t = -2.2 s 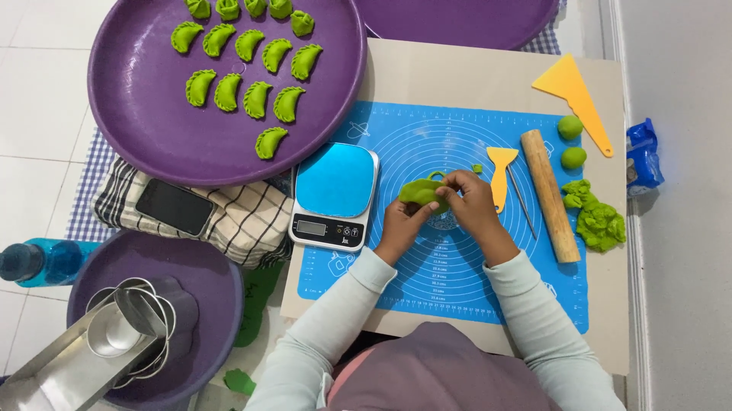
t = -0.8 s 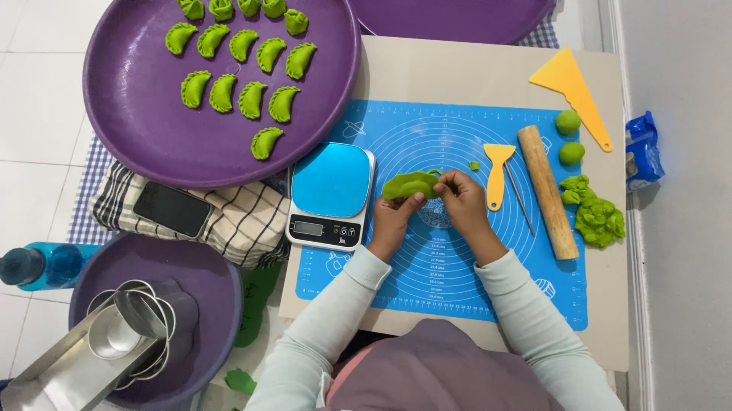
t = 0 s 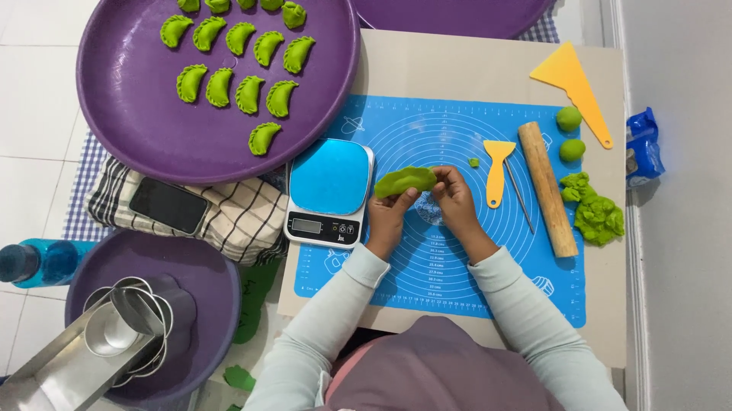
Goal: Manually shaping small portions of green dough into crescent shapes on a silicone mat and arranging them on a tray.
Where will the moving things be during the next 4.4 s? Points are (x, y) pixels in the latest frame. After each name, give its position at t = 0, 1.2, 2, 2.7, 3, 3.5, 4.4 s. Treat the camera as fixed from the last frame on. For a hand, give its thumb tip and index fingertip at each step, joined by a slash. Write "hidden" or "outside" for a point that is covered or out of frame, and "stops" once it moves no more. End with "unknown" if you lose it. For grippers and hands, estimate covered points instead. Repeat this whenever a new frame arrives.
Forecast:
left hand: (416, 187)/(407, 177) (412, 185)/(405, 174) (420, 188)/(413, 178) (426, 192)/(419, 182) (431, 197)/(423, 186) (426, 192)/(419, 183) (413, 187)/(404, 178)
right hand: (437, 180)/(428, 173) (433, 184)/(428, 176) (431, 185)/(433, 185) (438, 179)/(438, 181) (440, 179)/(439, 183) (439, 177)/(437, 180) (425, 193)/(431, 171)

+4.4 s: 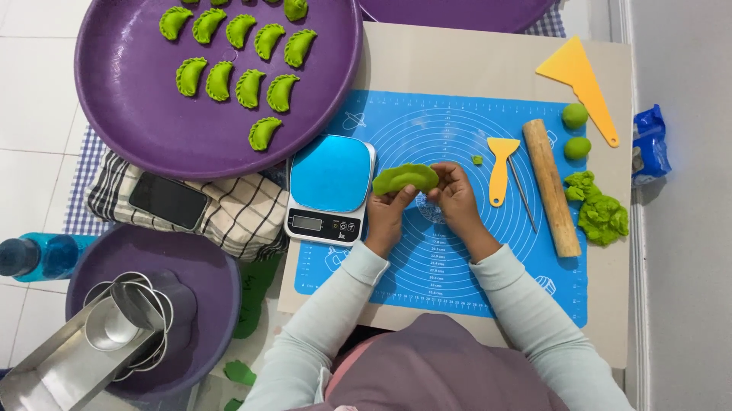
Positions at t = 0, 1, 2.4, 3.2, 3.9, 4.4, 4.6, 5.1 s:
green dough dumpling: (406, 178) (424, 187) (444, 197) (445, 211) stops
left hand: (415, 184)/(407, 174) (440, 203)/(426, 183) (447, 216)/(442, 190) (451, 221)/(450, 195) (448, 217)/(449, 191) stops
right hand: (427, 190)/(433, 167) (439, 173)/(439, 183) (456, 165)/(447, 182) (437, 181)/(437, 184) (441, 176)/(440, 179) stops

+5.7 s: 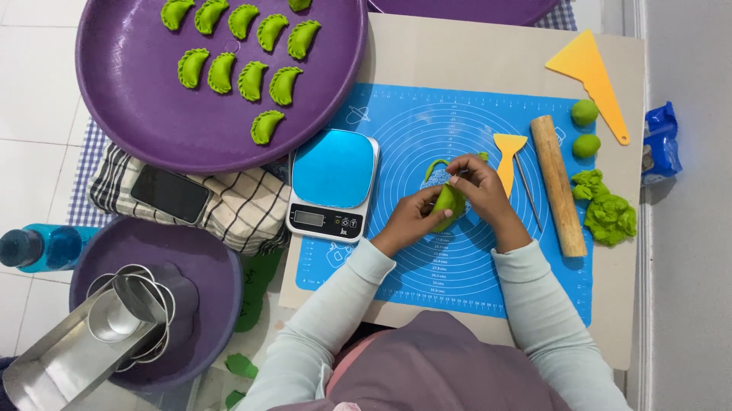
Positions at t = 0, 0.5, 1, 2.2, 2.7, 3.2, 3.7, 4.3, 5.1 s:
green dough dumpling: (448, 204) (448, 201) (446, 196) stops
left hand: (451, 212)/(449, 186) (449, 210)/(448, 184) (449, 207)/(446, 181) (446, 203)/(441, 178) (446, 202)/(437, 179) (444, 201)/(437, 178) (444, 202)/(435, 177) (444, 198)/(437, 175) (447, 204)/(442, 177)
right hand: (449, 178)/(446, 172) (448, 176)/(446, 177) (454, 164)/(445, 173) (446, 173)/(446, 176) (446, 170)/(445, 172) (447, 168)/(449, 166) (449, 167)/(449, 170) (447, 169)/(448, 169) (453, 163)/(450, 172)

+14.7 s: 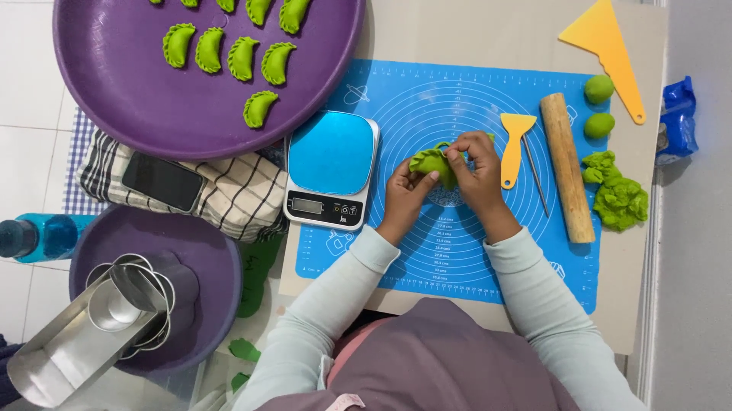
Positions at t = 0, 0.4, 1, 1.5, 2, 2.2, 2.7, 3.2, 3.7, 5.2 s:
left hand: (437, 173)/(428, 153) (436, 174)/(426, 153) (445, 178)/(437, 160) (444, 177)/(437, 158) (444, 177)/(435, 158) (444, 178)/(436, 157) (444, 177)/(436, 157) (443, 173)/(433, 154) (437, 172)/(428, 154) (452, 182)/(441, 161)

